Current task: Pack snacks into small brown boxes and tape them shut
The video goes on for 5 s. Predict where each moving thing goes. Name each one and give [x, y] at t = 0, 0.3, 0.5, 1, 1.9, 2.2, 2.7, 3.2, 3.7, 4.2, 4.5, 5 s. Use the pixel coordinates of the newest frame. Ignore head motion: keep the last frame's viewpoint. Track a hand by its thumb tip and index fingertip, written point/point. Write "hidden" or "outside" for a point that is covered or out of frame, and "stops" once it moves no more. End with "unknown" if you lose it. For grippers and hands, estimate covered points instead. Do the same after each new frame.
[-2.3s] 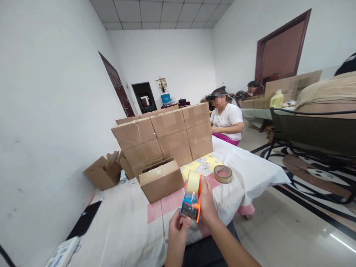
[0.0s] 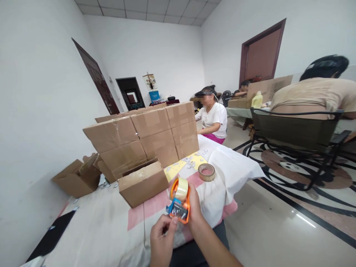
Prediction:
orange and blue tape dispenser: [180, 200] [192, 191] [181, 175] [178, 167] [178, 164] stops
left hand: [176, 218]/[173, 233] [162, 219]/[158, 234] [151, 212]/[152, 219] [143, 189]/[147, 189] [143, 189]/[146, 187] [142, 188]/[145, 186] [146, 182]/[143, 170] [147, 188]/[146, 179] [148, 188]/[145, 180] [149, 189]/[146, 178] [149, 190]/[147, 178] [142, 196]/[140, 184]
right hand: [190, 180]/[183, 190] [201, 173]/[194, 174] [183, 165]/[184, 166] [179, 159]/[178, 159] [145, 187]/[146, 185] [147, 184]/[149, 185] [149, 174]/[154, 177] [143, 170]/[144, 172] [143, 171]/[144, 174] [144, 174]/[145, 174] [144, 175]/[146, 176] [155, 183]/[156, 165]

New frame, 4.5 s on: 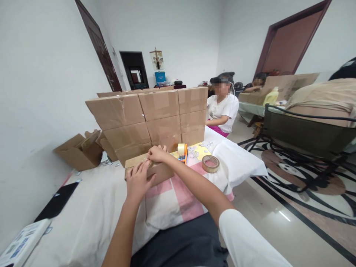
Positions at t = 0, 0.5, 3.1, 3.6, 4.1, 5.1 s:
small brown cardboard box: [149, 170] [148, 172] [213, 130] stops
long brown cardboard box: [79, 152] [79, 152] [69, 145] [86, 160] [116, 186] [146, 183]
green and white drink carton: hidden hidden hidden [92, 154] [166, 149] [158, 176]
left hand: [153, 172]/[151, 161] [146, 177]/[144, 166] [90, 160]/[60, 161] unknown
right hand: [149, 157]/[150, 159] [160, 167]/[162, 149] unknown

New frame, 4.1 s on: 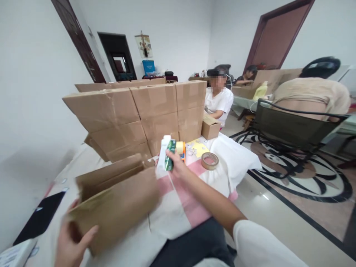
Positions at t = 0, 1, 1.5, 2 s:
long brown cardboard box: [116, 202] [159, 197] [140, 215] [131, 217]
green and white drink carton: [168, 154] [161, 184] [164, 198] [156, 202]
left hand: [103, 219]/[85, 199] [148, 212]/[137, 207] [153, 243]/[126, 257] [149, 242]/[120, 245]
right hand: [164, 151]/[163, 151] [170, 191]/[162, 180] [174, 198]/[163, 191] [159, 198]/[155, 196]

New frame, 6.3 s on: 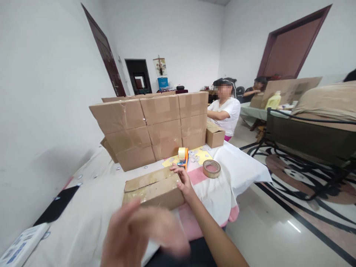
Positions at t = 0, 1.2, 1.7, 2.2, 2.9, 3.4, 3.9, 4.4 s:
orange and blue tape dispenser: [182, 157] [189, 174] [190, 204] [183, 213] [192, 188] [193, 185] [193, 187] [192, 189]
long brown cardboard box: [153, 191] [145, 184] stops
left hand: [139, 226]/[144, 174] [171, 171]/[167, 156] [188, 197]/[178, 169] [179, 211]/[176, 173] [190, 202]/[193, 212] [188, 204]/[188, 201] [186, 207]/[182, 202] [184, 205]/[178, 200]
right hand: [177, 183]/[175, 173] [190, 164]/[188, 163] [194, 184]/[185, 184] [184, 200]/[176, 196] [197, 182]/[188, 188] [203, 177]/[197, 179] [204, 173]/[195, 175] [204, 174]/[196, 175]

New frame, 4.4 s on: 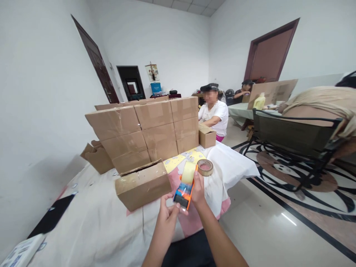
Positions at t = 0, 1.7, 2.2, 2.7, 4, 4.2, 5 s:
orange and blue tape dispenser: [186, 185] [185, 187] [186, 190] [185, 191] [185, 194] [183, 192] [179, 194]
left hand: [179, 200]/[174, 197] [176, 203]/[170, 205] [171, 203]/[165, 203] [172, 207]/[165, 203] [180, 214]/[170, 200] [179, 210]/[170, 198] [177, 214]/[169, 199]

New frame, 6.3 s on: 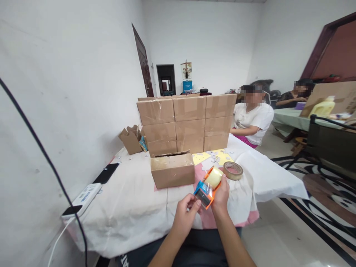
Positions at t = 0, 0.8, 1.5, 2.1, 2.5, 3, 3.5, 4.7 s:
orange and blue tape dispenser: [208, 187] [208, 189] [201, 194] [213, 168] [201, 161] stops
left hand: [200, 199]/[199, 207] [200, 201]/[200, 213] [199, 207]/[198, 218] [179, 184]/[181, 193] [172, 169]/[175, 174] [168, 176]/[171, 179] [167, 178]/[171, 181] [173, 173]/[171, 158]
right hand: [223, 174]/[216, 179] [217, 173]/[215, 178] [211, 181]/[207, 188] [221, 156]/[217, 161] [205, 154]/[207, 155] [172, 178]/[170, 177] [169, 179]/[171, 180] [182, 155]/[179, 158]

